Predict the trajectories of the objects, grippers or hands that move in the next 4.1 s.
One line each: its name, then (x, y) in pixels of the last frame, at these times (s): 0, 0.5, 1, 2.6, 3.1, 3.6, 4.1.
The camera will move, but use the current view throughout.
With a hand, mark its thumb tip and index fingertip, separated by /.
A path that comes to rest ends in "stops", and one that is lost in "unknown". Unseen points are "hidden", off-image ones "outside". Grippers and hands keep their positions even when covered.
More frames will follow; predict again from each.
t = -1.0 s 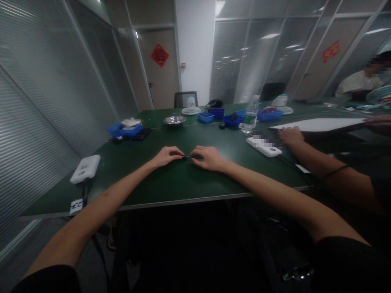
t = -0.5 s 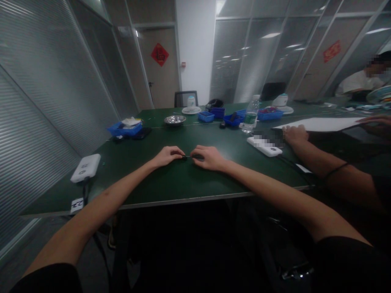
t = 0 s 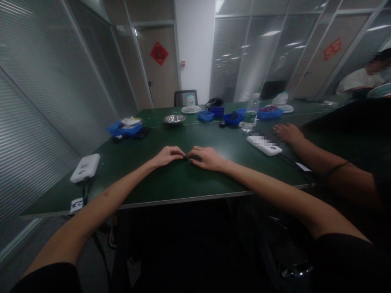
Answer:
small screwdriver: (193, 157) (196, 152) (198, 151) (198, 151) (198, 151) (198, 151) (194, 154)
left hand: (183, 158)/(185, 157) (185, 158)/(187, 153) (187, 157)/(189, 156) (122, 148)/(120, 144) (119, 148)/(121, 145) (119, 147)/(118, 147) (157, 144)/(157, 141)
right hand: (192, 161)/(189, 157) (195, 155)/(194, 152) (197, 153)/(196, 151) (197, 154)/(196, 152) (196, 154)/(196, 152) (197, 154)/(196, 152) (194, 158)/(191, 153)

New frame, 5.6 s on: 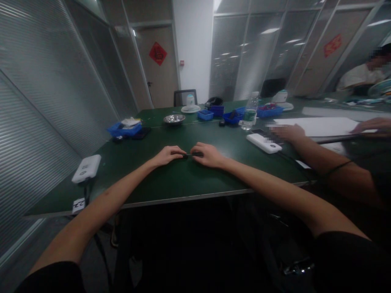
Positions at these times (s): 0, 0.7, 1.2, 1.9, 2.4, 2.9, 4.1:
small black plastic part: (185, 156) (186, 156) (187, 155) (127, 146) hidden hidden hidden
left hand: (183, 157)/(187, 155) (184, 158)/(188, 148) (185, 157)/(189, 155) (129, 147)/(128, 145) (121, 145)/(118, 144) unknown

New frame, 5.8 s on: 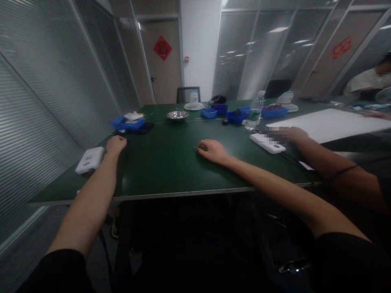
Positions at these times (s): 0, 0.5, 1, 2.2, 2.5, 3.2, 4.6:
left hand: (127, 142)/(125, 143) (125, 141)/(124, 141) (126, 141)/(125, 142) (184, 152)/(187, 149) (187, 155)/(189, 151) (184, 152)/(187, 145) (186, 154)/(190, 149)
right hand: (199, 150)/(198, 148) (199, 150)/(199, 149) (199, 150)/(198, 149) (196, 154)/(193, 151) stops

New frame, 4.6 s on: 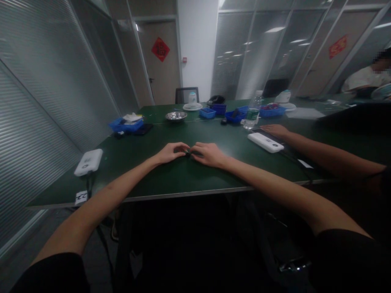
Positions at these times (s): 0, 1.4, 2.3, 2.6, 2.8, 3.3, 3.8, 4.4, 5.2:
small screwdriver: (195, 153) (198, 146) (199, 146) (199, 146) (199, 146) (198, 147) (198, 147) (199, 147) (197, 151)
small black plastic part: (188, 155) (130, 142) (130, 142) (130, 142) hidden hidden hidden hidden hidden
tiny green piece: hidden (181, 155) (180, 154) (169, 143) (146, 135) hidden hidden hidden hidden
left hand: (186, 155)/(189, 150) (132, 142)/(131, 141) (181, 156)/(179, 155) (169, 144)/(168, 143) (146, 137)/(145, 135) (132, 140)/(131, 140) (131, 141)/(129, 141) (133, 143)/(131, 144) (185, 155)/(187, 153)
right hand: (194, 156)/(191, 153) (197, 148)/(196, 146) (197, 149)/(196, 147) (197, 149)/(197, 147) (197, 149)/(196, 147) (197, 149)/(196, 147) (197, 149)/(196, 147) (197, 149)/(196, 147) (195, 155)/(193, 151)

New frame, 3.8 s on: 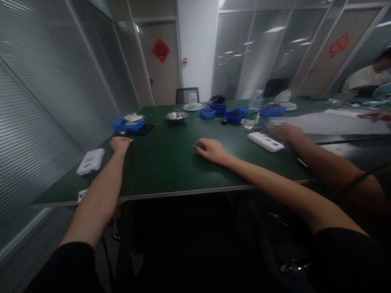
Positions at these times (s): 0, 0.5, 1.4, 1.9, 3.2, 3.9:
left hand: (133, 141)/(130, 141) (134, 143)/(132, 144) (185, 154)/(187, 152) (184, 153)/(184, 153) (187, 156)/(190, 152) (189, 156)/(191, 148)
right hand: (198, 148)/(197, 147) (198, 149)/(197, 147) (196, 154)/(193, 151) (196, 156)/(193, 152) (194, 156)/(190, 153) (197, 149)/(196, 147)

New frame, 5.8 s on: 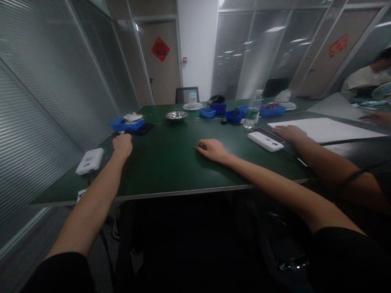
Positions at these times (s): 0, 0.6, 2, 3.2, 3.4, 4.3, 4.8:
small screwdriver: (200, 146) (198, 148) (192, 149) (198, 148) stops
small black plastic part: hidden (182, 149) (186, 151) (181, 148) (154, 140) (128, 142) (128, 142)
left hand: (134, 142)/(132, 143) (179, 150)/(182, 143) (186, 153)/(188, 149) (179, 150)/(182, 146) (152, 144)/(154, 140) (125, 140)/(123, 140) (127, 136)/(126, 141)
right hand: (198, 149)/(198, 147) (196, 152)/(195, 148) (190, 154)/(188, 151) (197, 150)/(196, 148) stops

